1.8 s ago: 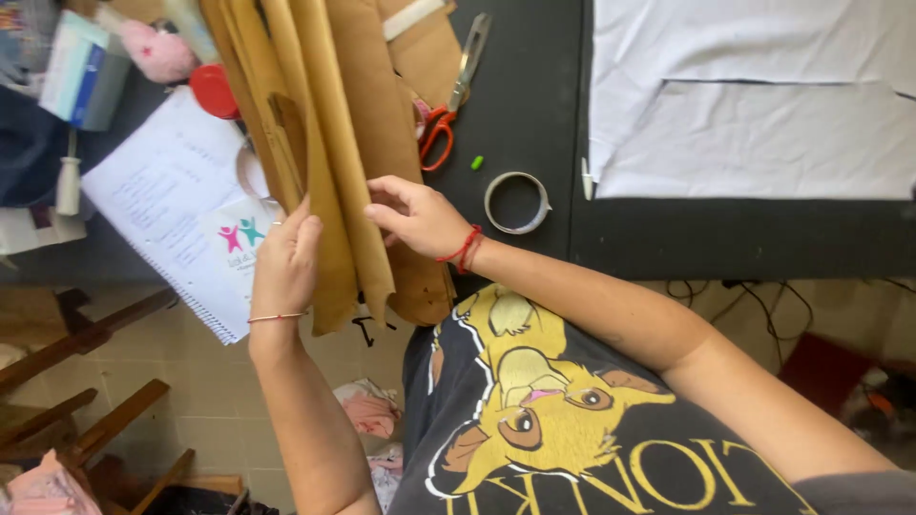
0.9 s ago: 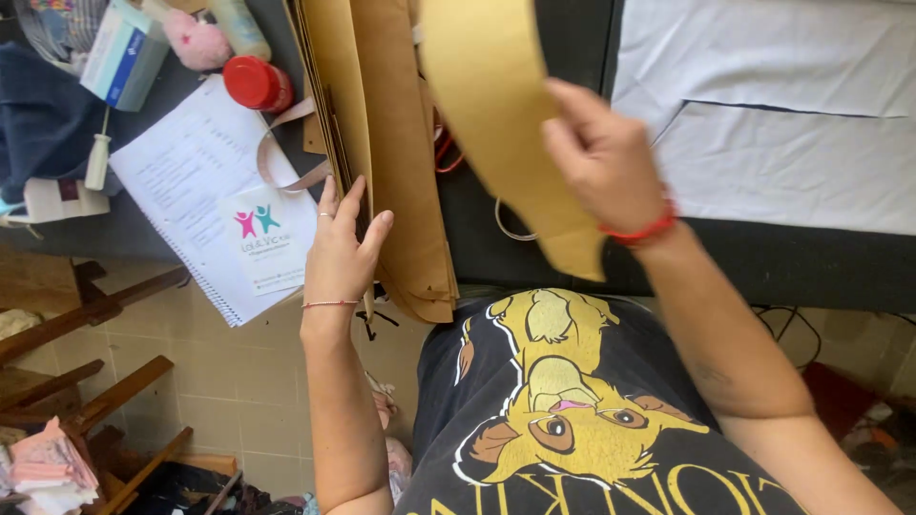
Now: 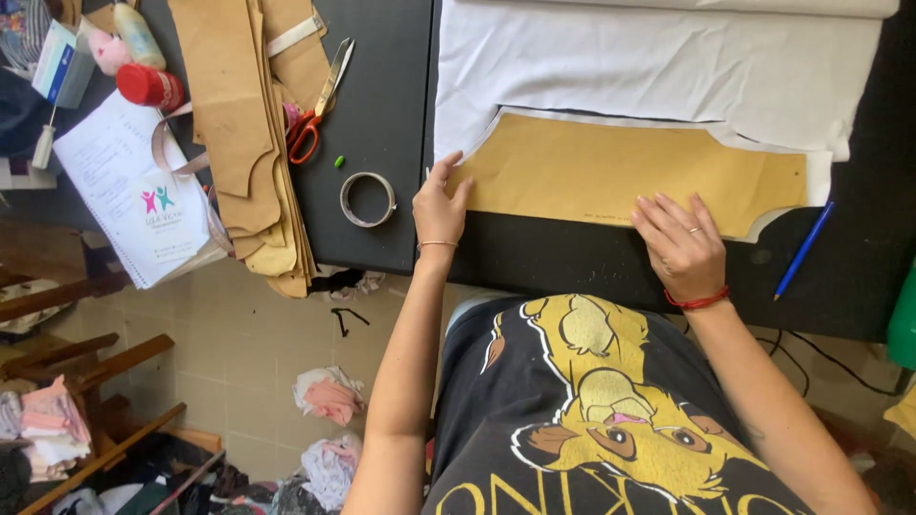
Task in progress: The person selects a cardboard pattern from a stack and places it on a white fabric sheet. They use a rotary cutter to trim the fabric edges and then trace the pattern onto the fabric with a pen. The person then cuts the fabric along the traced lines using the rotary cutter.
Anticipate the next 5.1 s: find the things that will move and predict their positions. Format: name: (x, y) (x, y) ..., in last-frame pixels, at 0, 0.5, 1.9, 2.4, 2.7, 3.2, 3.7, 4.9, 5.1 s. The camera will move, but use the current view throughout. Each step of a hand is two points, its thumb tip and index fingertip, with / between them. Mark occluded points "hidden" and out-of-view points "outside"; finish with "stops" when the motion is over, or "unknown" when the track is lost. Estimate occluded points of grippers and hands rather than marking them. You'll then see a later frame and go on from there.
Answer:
blue pen: (803, 250) (803, 250) hidden hidden hidden hidden hidden (560, 96) (553, 96)
left hand: (469, 182)/(457, 154) (443, 196)/(432, 198) (421, 187)/(411, 182) (440, 192)/(433, 201) (441, 192)/(435, 207) (441, 192)/(428, 198) (449, 189)/(436, 192) (526, 180)/(528, 134) (528, 184)/(531, 135)
right hand: (642, 221)/(627, 212) (640, 224)/(624, 213) (768, 198)/(787, 178) (779, 179)/(808, 172) (783, 181)/(808, 173) (778, 187)/(803, 172) (781, 189)/(806, 171) (554, 100)/(554, 100) (544, 101)/(545, 99)

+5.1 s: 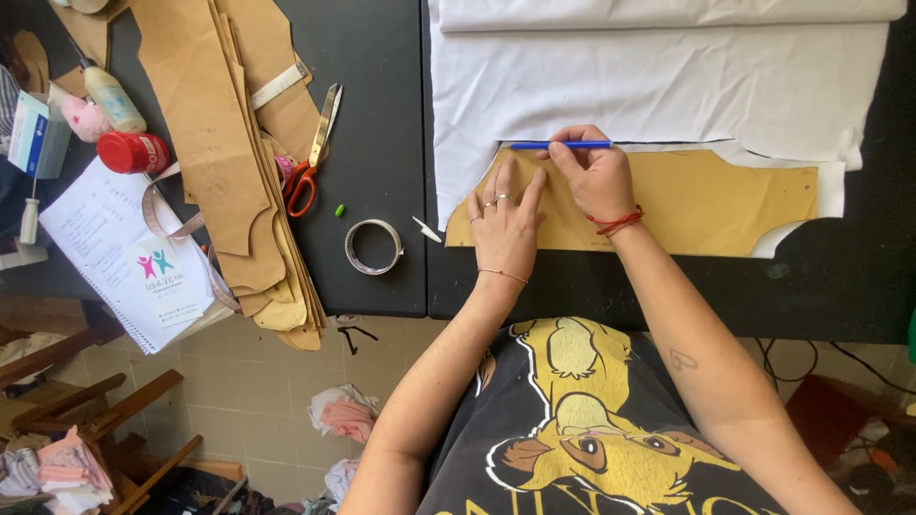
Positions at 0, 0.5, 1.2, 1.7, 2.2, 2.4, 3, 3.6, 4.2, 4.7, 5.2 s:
yellow cardboard pattern piece: (651, 200) (621, 203) (590, 203) (586, 199) (592, 196) (589, 201) (596, 199) (746, 250) outside outside outside
blue pen: (561, 145) (717, 158) (800, 187) (877, 227) (880, 278) (861, 281) (890, 332) (889, 259) stops
green electric rotary cutter: outside outside outside outside outside outside outside outside outside outside (817, 357)
left hand: (537, 221)/(538, 175) (541, 220)/(544, 173) (705, 218)/(722, 209) (754, 215)/(787, 206) (752, 220)/(785, 218) (755, 220)/(790, 220) (689, 256)/(764, 208) (915, 359)/outside (798, 293)/(811, 288) (822, 304)/(853, 293) (733, 254)/(752, 247)
right hand: (551, 146)/(551, 144) (710, 153)/(712, 149) (802, 177)/(803, 179) (886, 218)/(889, 218) (883, 274)/(891, 271) (868, 271)/(875, 268) (887, 310)/(880, 326) outside/(903, 293) outside outside (834, 369)/(808, 343)

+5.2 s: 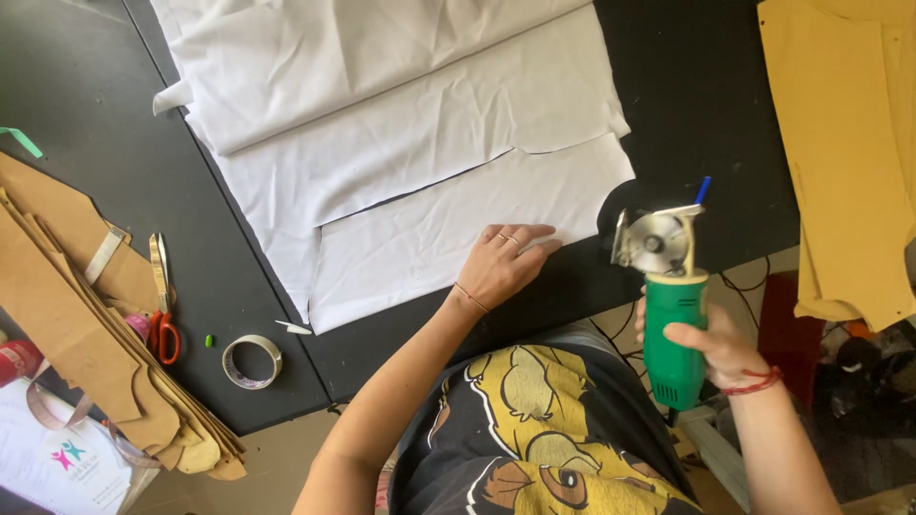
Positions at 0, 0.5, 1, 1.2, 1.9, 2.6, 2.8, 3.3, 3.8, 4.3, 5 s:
green electric rotary cutter: (673, 303) (616, 319) (608, 304) (597, 294) (576, 253) (629, 245) (661, 254) (673, 218) (684, 173) (683, 117) (644, 119)
left hand: (546, 249)/(557, 237) (531, 245)/(548, 233) (528, 246)/(541, 235) (525, 241)/(538, 235) (524, 237)/(534, 233) (526, 241)/(535, 236) (545, 226)/(555, 218) (581, 214)/(588, 197) (586, 220)/(592, 203) (583, 223)/(587, 209) (582, 220)/(584, 208)
right hand: (665, 322)/(648, 300) (568, 324)/(610, 304) (563, 307)/(598, 295) (543, 289)/(579, 282) (525, 225)/(549, 247) (586, 243)/(600, 250) (622, 263)/(641, 243) (643, 238)/(657, 212) (664, 204)/(667, 167) (700, 157)/(674, 117) (662, 158)/(621, 106)

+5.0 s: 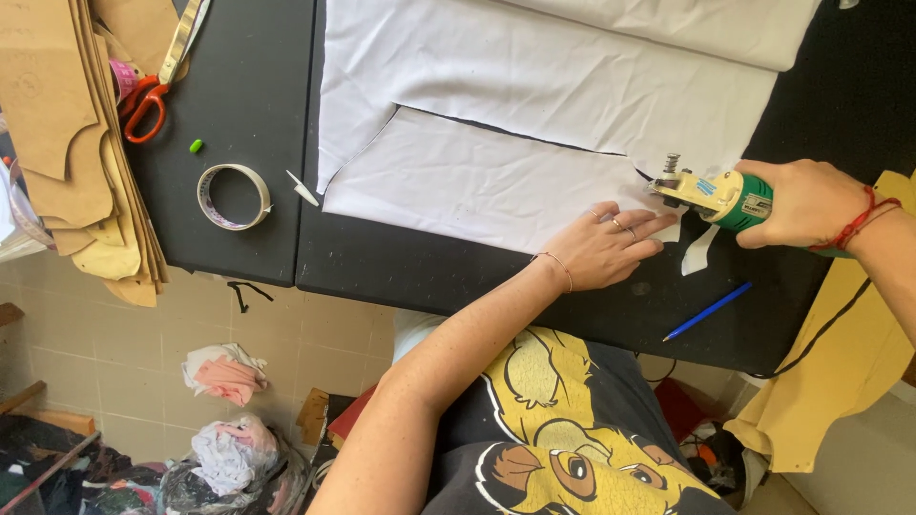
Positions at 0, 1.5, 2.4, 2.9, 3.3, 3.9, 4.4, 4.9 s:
green electric rotary cutter: (737, 200) (680, 196) (659, 155) (626, 144) (594, 137) (546, 121) (490, 108) (445, 93)
left hand: (643, 254)/(653, 244) (636, 262)/(650, 246) (543, 207)/(566, 200) (542, 207)/(563, 198) (538, 207)/(564, 198) (546, 202)/(565, 193) (544, 206)/(560, 206) (479, 226)/(495, 225)
right hand: (743, 243)/(732, 177) (668, 230)/(683, 194) (663, 195)/(656, 147) (632, 185)/(621, 133) (605, 179)/(600, 134) (553, 167)/(552, 120) (502, 149)/(513, 112) (455, 134)/(468, 94)

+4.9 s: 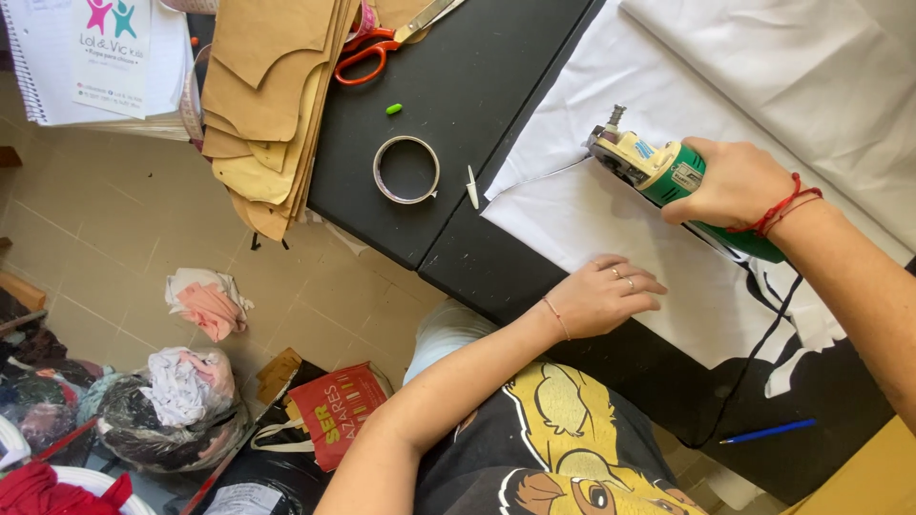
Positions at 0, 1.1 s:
green electric rotary cutter: (670, 175) (834, 483)
white fabric sheet: (730, 114) (750, 187)
left hand: (637, 297)/(654, 303) (664, 211)/(667, 200)
right hand: (668, 216)/(686, 183) (790, 477)/(830, 505)

